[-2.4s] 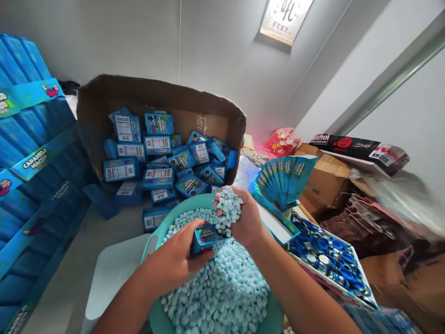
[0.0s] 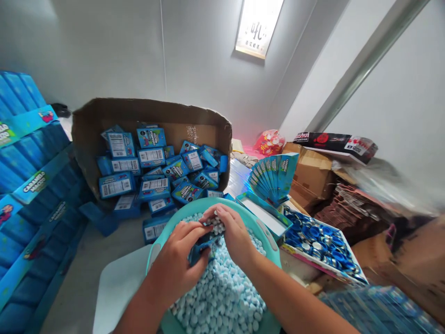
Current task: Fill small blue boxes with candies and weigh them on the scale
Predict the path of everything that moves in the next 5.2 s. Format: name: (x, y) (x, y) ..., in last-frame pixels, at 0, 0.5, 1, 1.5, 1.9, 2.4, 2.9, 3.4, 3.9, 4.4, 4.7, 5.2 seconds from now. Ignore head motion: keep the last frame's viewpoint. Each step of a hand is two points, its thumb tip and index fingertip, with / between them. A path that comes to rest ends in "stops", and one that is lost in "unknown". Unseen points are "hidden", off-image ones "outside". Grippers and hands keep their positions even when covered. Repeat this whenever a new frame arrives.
small blue candy box: (200, 248) (205, 245) (210, 243) (208, 244) (208, 245) (209, 241) (208, 243) (213, 252) (211, 250) (211, 249) (206, 251) (211, 246)
left hand: (205, 247)/(215, 232) (208, 249)/(213, 242) (208, 255)/(207, 237) (208, 253)/(211, 234) (208, 253)/(211, 233) (207, 249)/(207, 233) (207, 249)/(206, 236) (210, 262)/(218, 247) (209, 260)/(217, 244) (209, 261)/(216, 244) (208, 260)/(214, 244) (207, 256)/(214, 240)
right hand: (217, 208)/(207, 219) (223, 231)/(210, 219) (223, 243)/(219, 212) (224, 227)/(218, 231) (223, 229)/(218, 233) (218, 263)/(218, 251) (223, 234)/(227, 244) (240, 207)/(230, 212) (237, 213)/(228, 221) (235, 219)/(225, 221) (228, 239)/(211, 229) (238, 221)/(232, 218)

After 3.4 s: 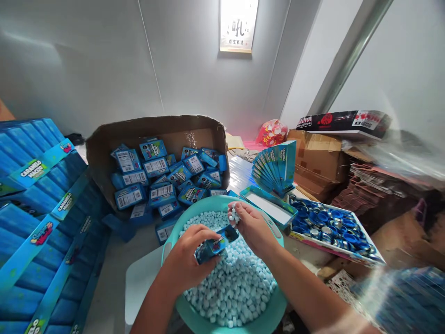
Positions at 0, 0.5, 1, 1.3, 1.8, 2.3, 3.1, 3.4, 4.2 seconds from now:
small blue candy box: (216, 244) (214, 243) (214, 242) (210, 244) (214, 239) (166, 236) (135, 277) stops
left hand: (215, 254)/(220, 239) (213, 252)/(219, 236) (214, 252)/(218, 237) (213, 252)/(217, 237) (212, 248)/(216, 234) (166, 245)/(151, 234) (120, 250)/(121, 237) (175, 219)/(171, 216) (190, 223)/(182, 212)
right hand: (235, 201)/(228, 207) (232, 207)/(226, 215) (230, 212)/(223, 215) (223, 230)/(208, 223) (235, 213)/(229, 211) (217, 250)/(214, 238) (223, 263)/(217, 260) (216, 270)/(207, 250) (214, 269)/(197, 233)

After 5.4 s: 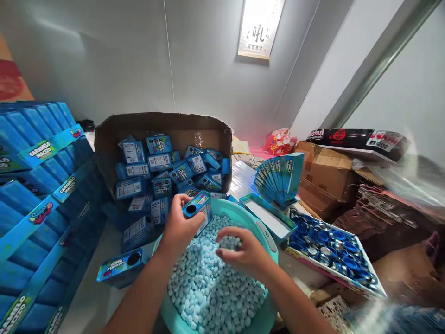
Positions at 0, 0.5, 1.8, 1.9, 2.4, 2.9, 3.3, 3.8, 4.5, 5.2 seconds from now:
small blue candy box: (197, 210) (228, 239) (211, 238) (210, 239) (207, 240) (207, 240) (210, 235) (210, 236) (209, 239) (207, 235)
handful of pale blue candies: hidden hidden (223, 219) (222, 218) (219, 220) (214, 222) (216, 226) hidden hidden hidden
left hand: (203, 215)/(192, 200) (229, 226)/(213, 200) (217, 246)/(213, 227) (216, 246)/(209, 228) (215, 244)/(213, 233) (213, 240)/(210, 235) (213, 241)/(211, 224) (211, 243)/(214, 224) (209, 243)/(213, 237) (207, 241)/(215, 223)
right hand: (217, 251)/(216, 244) (235, 216)/(233, 215) (222, 205)/(224, 209) (222, 205)/(224, 210) (221, 205)/(221, 219) (217, 207)/(221, 216) (220, 208)/(217, 216) (230, 230)/(223, 226) (224, 230)/(216, 226) (217, 270)/(219, 245)

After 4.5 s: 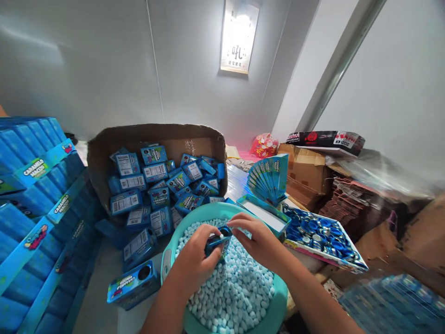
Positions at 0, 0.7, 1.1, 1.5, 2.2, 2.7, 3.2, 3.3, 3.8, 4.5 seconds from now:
handful of pale blue candies: hidden hidden hidden (226, 216) (229, 219) (225, 220) (221, 224) (221, 222) (219, 225) hidden
left hand: (219, 245)/(221, 239) (216, 243)/(221, 226) (216, 244)/(218, 223) (219, 244)/(216, 220) (219, 248)/(222, 225) (219, 245)/(218, 225) (218, 245)/(216, 223) (217, 245)/(215, 226) (217, 245)/(219, 231) (215, 242)/(209, 223)
right hand: (232, 230)/(223, 228) (227, 273)/(225, 248) unknown

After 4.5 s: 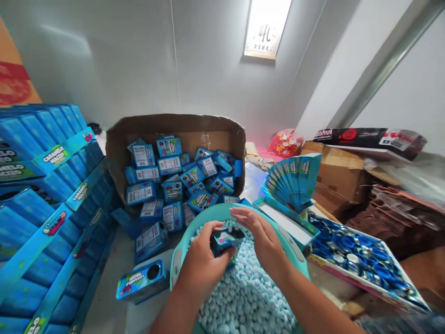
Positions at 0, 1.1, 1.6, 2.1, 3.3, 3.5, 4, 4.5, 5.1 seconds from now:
small blue candy box: (227, 241) (228, 227) stops
small blue candy box: hidden hidden hidden hidden (209, 224) (217, 227) (216, 226) (238, 250) (232, 251)
handful of pale blue candies: hidden hidden hidden hidden hidden hidden hidden (267, 231) (243, 232)
left hand: (230, 248)/(224, 225) (217, 232)/(198, 212) (214, 234)/(203, 215) (218, 235)/(207, 217) (224, 228)/(211, 221) (225, 234)/(213, 224) (214, 235)/(208, 221) (241, 262)/(241, 233) (236, 260)/(239, 226)
right hand: (246, 215)/(231, 215) (216, 196)/(214, 193) unknown

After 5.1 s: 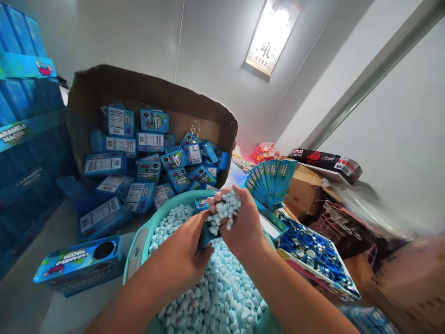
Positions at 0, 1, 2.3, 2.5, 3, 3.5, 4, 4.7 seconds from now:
small blue candy box: (207, 234) (207, 231) (204, 221) (202, 220) (199, 224) (196, 228) (196, 227) (199, 218)
handful of pale blue candies: (225, 211) (215, 205) hidden hidden hidden hidden hidden hidden
left hand: (211, 243)/(219, 209) (216, 236)/(220, 215) (207, 225)/(205, 209) (206, 224)/(204, 209) (207, 224)/(206, 209) (207, 224)/(208, 214) (210, 224)/(210, 212) (203, 220)/(196, 202)
right hand: (231, 185)/(227, 194) (223, 189)/(217, 197) (220, 192)/(212, 193) (213, 202)/(210, 207) (207, 209)/(203, 217) (202, 213)/(197, 223) (204, 213)/(197, 224) (218, 233)/(214, 233)

